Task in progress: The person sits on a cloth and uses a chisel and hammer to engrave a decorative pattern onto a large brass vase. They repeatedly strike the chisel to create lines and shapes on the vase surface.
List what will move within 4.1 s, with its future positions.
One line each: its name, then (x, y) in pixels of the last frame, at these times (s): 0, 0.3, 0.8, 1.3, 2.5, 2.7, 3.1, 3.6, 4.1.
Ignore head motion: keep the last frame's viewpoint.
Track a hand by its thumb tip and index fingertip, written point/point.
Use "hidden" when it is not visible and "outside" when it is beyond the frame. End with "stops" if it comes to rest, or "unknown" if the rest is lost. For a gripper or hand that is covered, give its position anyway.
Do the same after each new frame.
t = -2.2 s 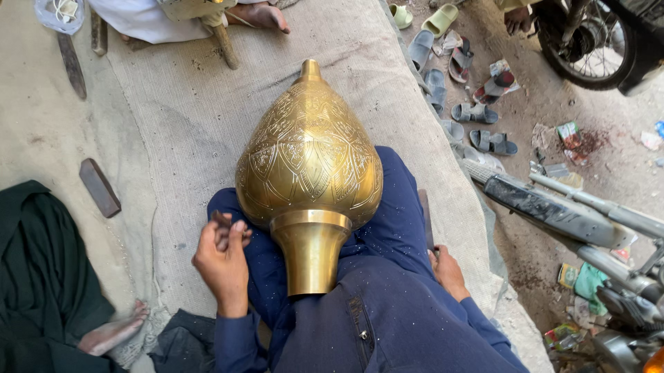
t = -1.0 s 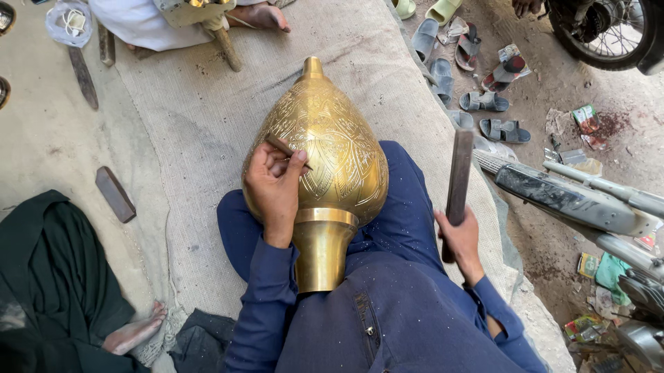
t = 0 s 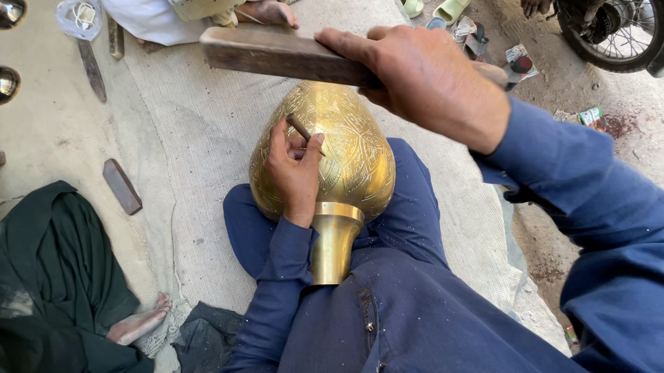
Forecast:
small metal chisel: (306, 135) (329, 126) (353, 136) (349, 140) (322, 126) (318, 125) (307, 128) stops
long wooden striking bar: (355, 62) (437, 91) (445, 159) (432, 173) (425, 107) (427, 92) (402, 69) (412, 75) (415, 67)
left hand: (318, 137)/(289, 115) (340, 135)/(328, 106) (352, 152)/(366, 122) (348, 154)/(362, 128) (332, 135)/(321, 104) (329, 132)/(317, 102) (320, 132)/(301, 110) (316, 135)/(290, 120) (319, 131)/(289, 115)
right hand: (367, 93)/(328, 48) (419, 111)/(391, 57) (425, 188)/(450, 138) (418, 199)/(443, 155) (406, 126)/(392, 76) (414, 111)/(392, 57) (394, 93)/(356, 51) (384, 85)/(345, 62) (377, 96)/(331, 49)

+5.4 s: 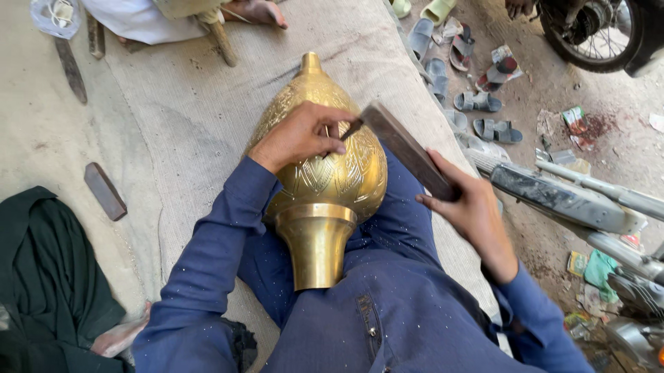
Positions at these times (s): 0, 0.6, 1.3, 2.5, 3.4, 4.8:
small metal chisel: (343, 137) (342, 133) (338, 125) (338, 133) (342, 135) (298, 124)
long wooden striking bar: (424, 169) (441, 185) (439, 136) (423, 156) (414, 164) (380, 43)
left hand: (343, 152)/(359, 117) (342, 148)/(356, 118) (338, 140)/(345, 110) (339, 149)/(352, 116) (340, 149)/(357, 122) (311, 128)/(292, 112)
right hand: (419, 195)/(442, 144) (410, 202)/(441, 166) (414, 169)/(432, 116) (415, 184)/(430, 134) (408, 187)/(435, 146) (372, 71)/(333, 26)

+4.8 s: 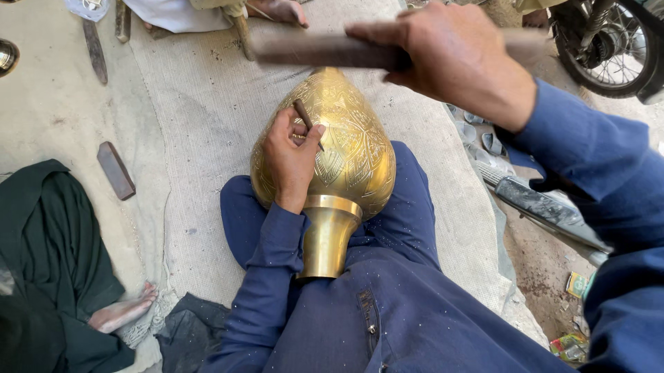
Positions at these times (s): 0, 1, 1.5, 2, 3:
small metal chisel: (308, 123) (301, 128) (319, 118) (328, 122) (340, 129)
long wooden striking bar: (396, 50) (366, 55) (424, 77) (421, 132) (443, 135)
left hand: (321, 129)/(303, 111) (313, 129)/(284, 109) (330, 130)/(317, 98) (335, 134)/(331, 98) (341, 145)/(348, 111)
right hand: (386, 76)/(351, 29) (364, 89)/(321, 48) (415, 105)/(388, 53) (404, 153)/(402, 100) (422, 177)/(439, 117)

